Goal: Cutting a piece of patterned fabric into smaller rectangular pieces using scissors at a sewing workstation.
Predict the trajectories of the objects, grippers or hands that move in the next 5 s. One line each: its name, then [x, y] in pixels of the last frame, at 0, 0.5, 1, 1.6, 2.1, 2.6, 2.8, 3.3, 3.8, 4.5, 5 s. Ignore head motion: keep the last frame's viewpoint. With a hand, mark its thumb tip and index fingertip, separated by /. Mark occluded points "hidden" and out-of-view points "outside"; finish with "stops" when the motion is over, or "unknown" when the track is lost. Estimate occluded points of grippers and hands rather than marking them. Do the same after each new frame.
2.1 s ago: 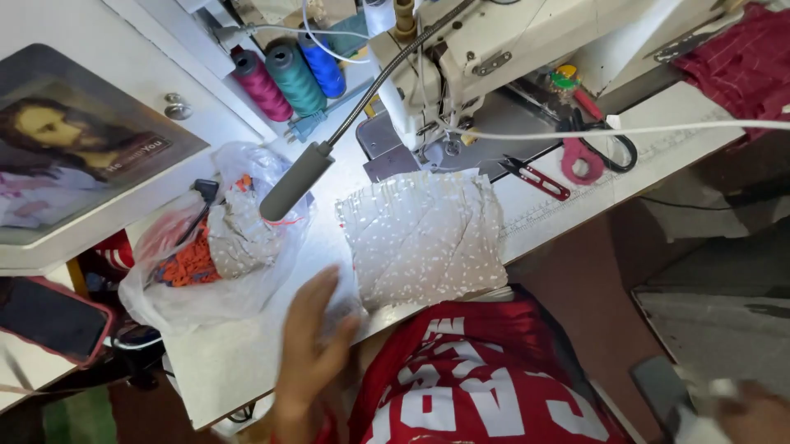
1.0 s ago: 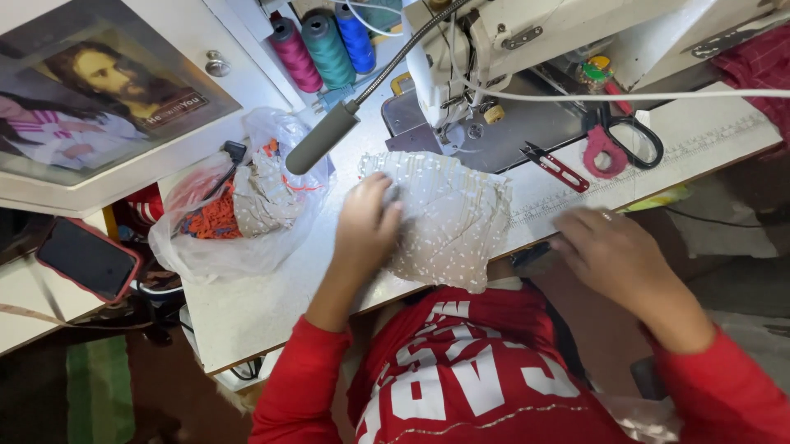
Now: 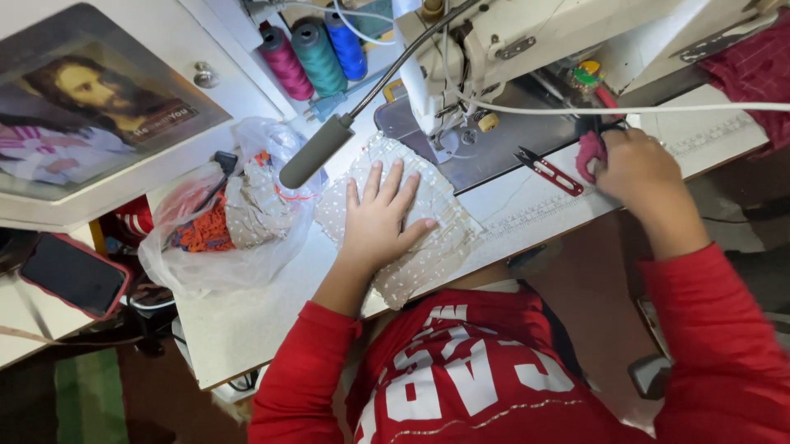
beige dotted fabric piece: [397, 222] [394, 224] [377, 245] [368, 257] [368, 258] [367, 258] [366, 258] [367, 258] [367, 264] [365, 268] [366, 271]
large scissors with pink-wrapped handle: [586, 121] [618, 168] [557, 300] [548, 276] [516, 272] [514, 272] [512, 272] [510, 274] [497, 272] [489, 275] [488, 278]
left hand: [434, 222]/[416, 175] [426, 217]/[403, 174] [416, 240]/[401, 205] [409, 255]/[394, 219] [410, 258]/[396, 222] [410, 259]/[396, 223] [409, 260]/[395, 223] [409, 260]/[395, 224] [410, 266]/[396, 230] [410, 270]/[392, 233] [408, 271]/[388, 234]
right hand: [597, 158]/[607, 146] [629, 217]/[660, 217] [585, 357]/[614, 339] [578, 325]/[605, 304] [549, 323]/[563, 305] [543, 321]/[568, 310] [540, 322]/[568, 313] [535, 325]/[558, 320] [520, 318]/[547, 309] [518, 325]/[535, 314] [514, 325]/[536, 320]

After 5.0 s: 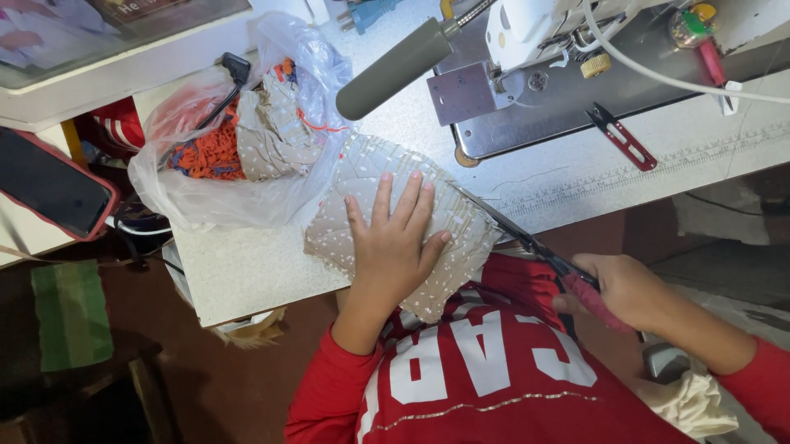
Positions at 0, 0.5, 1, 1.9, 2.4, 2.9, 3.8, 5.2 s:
beige dotted fabric piece: [401, 227] [402, 228] [404, 231] [403, 233] [409, 242] stops
large scissors with pink-wrapped handle: [546, 254] [541, 250] [524, 237] [521, 240] [506, 238] [503, 237] [480, 223] [473, 220]
left hand: [448, 233]/[430, 186] [448, 237]/[429, 190] [449, 242]/[430, 195] [426, 220]/[402, 175] [434, 233]/[412, 186] [433, 233]/[409, 186] [434, 235]/[408, 186] [435, 242]/[413, 192]
right hand: [551, 303]/[575, 301] [551, 303]/[584, 300] [535, 289]/[562, 281] [531, 290]/[568, 287] [504, 292]/[541, 283] [507, 294]/[546, 289] [482, 279]/[518, 267] [471, 269]/[511, 267]

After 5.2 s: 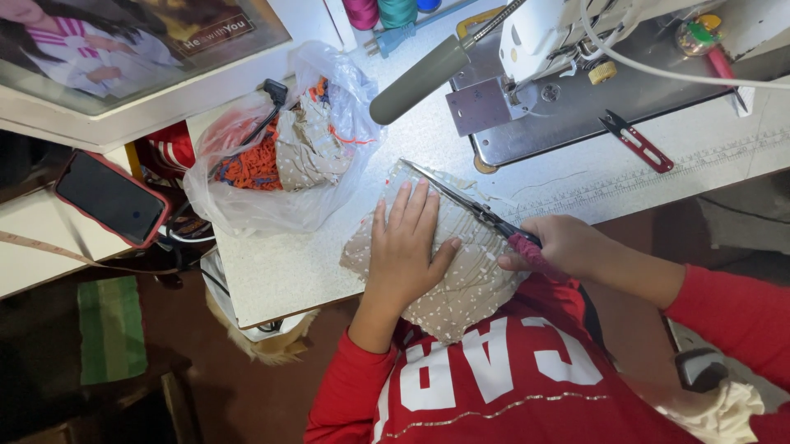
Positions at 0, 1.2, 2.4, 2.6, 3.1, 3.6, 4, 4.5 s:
large scissors with pink-wrapped handle: [494, 221] [542, 222] [494, 208] [490, 207] [509, 213] [619, 221] [604, 219] [596, 219]
thin beige fabric trimming: hidden [463, 171] [463, 171] [463, 171] [463, 171] [479, 166] [434, 160] hidden
left hand: [458, 242]/[436, 196] [386, 188]/[379, 155] [383, 168]/[382, 173] [386, 163]/[387, 167] [400, 155]/[400, 158] [503, 195]/[490, 174] [424, 167]/[439, 158] [260, 177]/[263, 145]
right hand: [493, 267]/[532, 266] [558, 263]/[582, 263] [535, 242]/[557, 239] [531, 238]/[543, 237] [560, 251]/[558, 251] [625, 280]/[659, 281] [612, 274]/[639, 270] [607, 270]/[650, 275]

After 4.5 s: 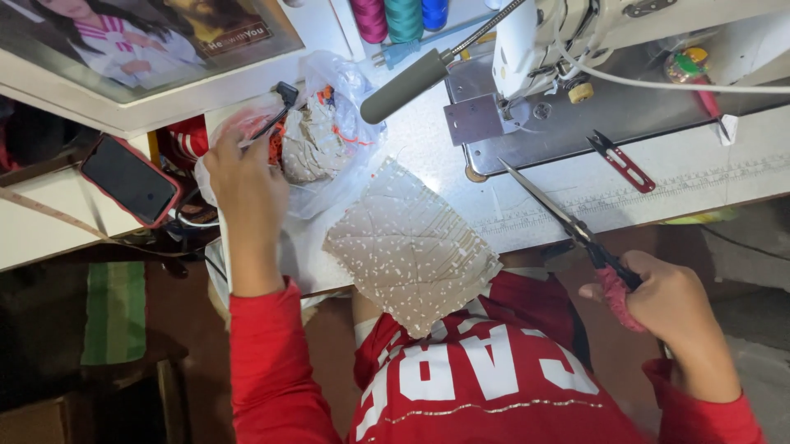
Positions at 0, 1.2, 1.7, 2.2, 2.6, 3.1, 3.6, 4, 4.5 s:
beige dotted fabric piece: [411, 248] [411, 248] [411, 248] [411, 248] [411, 248] [411, 248] [419, 251] [418, 228] [416, 220]
large scissors with pink-wrapped handle: [583, 234] [587, 238] [597, 235] [597, 239] [584, 242] [577, 237] [606, 235] [599, 229] [595, 231]
left hand: [266, 169]/[272, 139] [459, 151]/[462, 147] [497, 202]/[499, 210] [502, 211]/[517, 207] [340, 145]/[341, 146] [295, 153]/[292, 145] [445, 240]/[464, 230] [448, 223]/[448, 186] [480, 272]/[465, 203]
right hand: [590, 285]/[631, 292] [590, 296]/[625, 299] [596, 294]/[641, 298] [594, 295]/[637, 300] [584, 298]/[620, 291] [577, 288]/[620, 293] [607, 287]/[639, 288] [598, 277]/[640, 290] [588, 282]/[630, 292]

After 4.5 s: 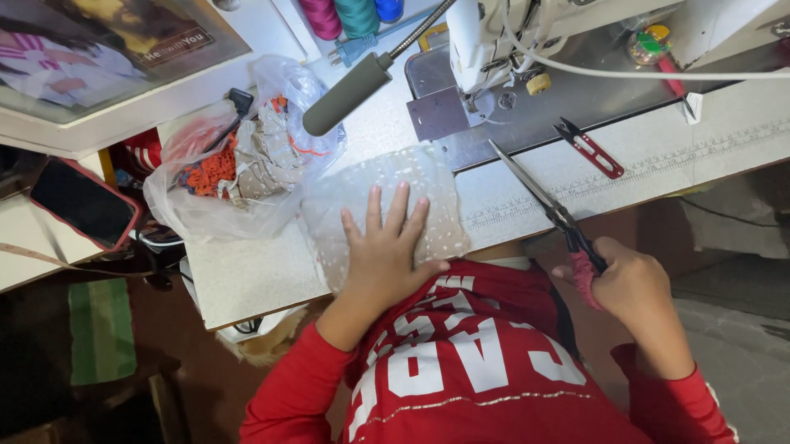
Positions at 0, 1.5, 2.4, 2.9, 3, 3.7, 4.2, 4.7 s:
beige dotted fabric piece: [385, 220] [366, 231] stops
large scissors with pink-wrapped handle: [563, 218] [528, 240] [523, 239] [524, 239] [524, 239] [508, 229] [494, 232] [494, 235]
left hand: [450, 270]/[429, 201] [418, 219]/[406, 179] [417, 220]/[405, 179] [417, 220]/[405, 179] [417, 220]/[405, 179] [417, 220]/[390, 173] [416, 220]/[380, 174] [415, 222]/[376, 176]
right hand: [559, 270]/[600, 277] [550, 294]/[581, 275] [534, 289]/[574, 281] [536, 288]/[581, 281] [539, 287]/[580, 282] [527, 275]/[547, 265] [506, 280]/[531, 276] [505, 282]/[533, 283]

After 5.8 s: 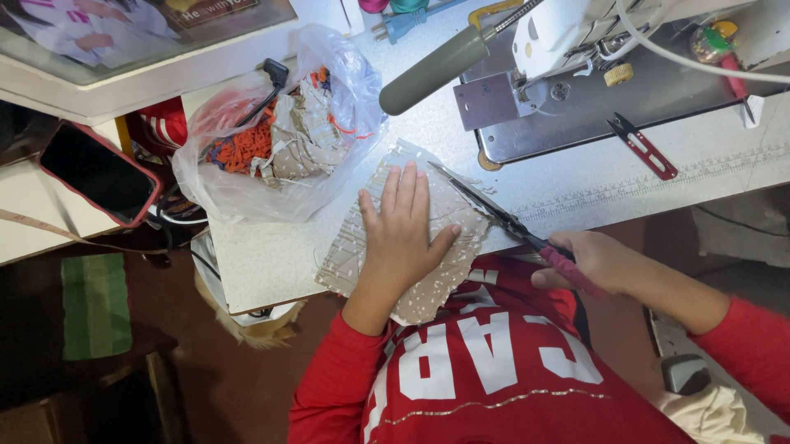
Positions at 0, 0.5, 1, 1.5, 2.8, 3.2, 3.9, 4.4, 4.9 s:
large scissors with pink-wrapped handle: [518, 229] [518, 229] [519, 228] [522, 224] [501, 205] [502, 206] [500, 199] stops
left hand: [459, 227]/[423, 176] [456, 223]/[422, 177] [452, 221]/[421, 177] [452, 220]/[421, 178] [450, 225]/[425, 186] [449, 227]/[425, 187] [448, 231]/[425, 191] stops
right hand: [528, 284]/[557, 275] [524, 284]/[556, 276] [528, 276]/[559, 278] [534, 268]/[558, 270] [512, 249]/[549, 247] [508, 251]/[553, 250] [511, 244]/[554, 241] [521, 234]/[561, 232] [519, 234]/[558, 237]

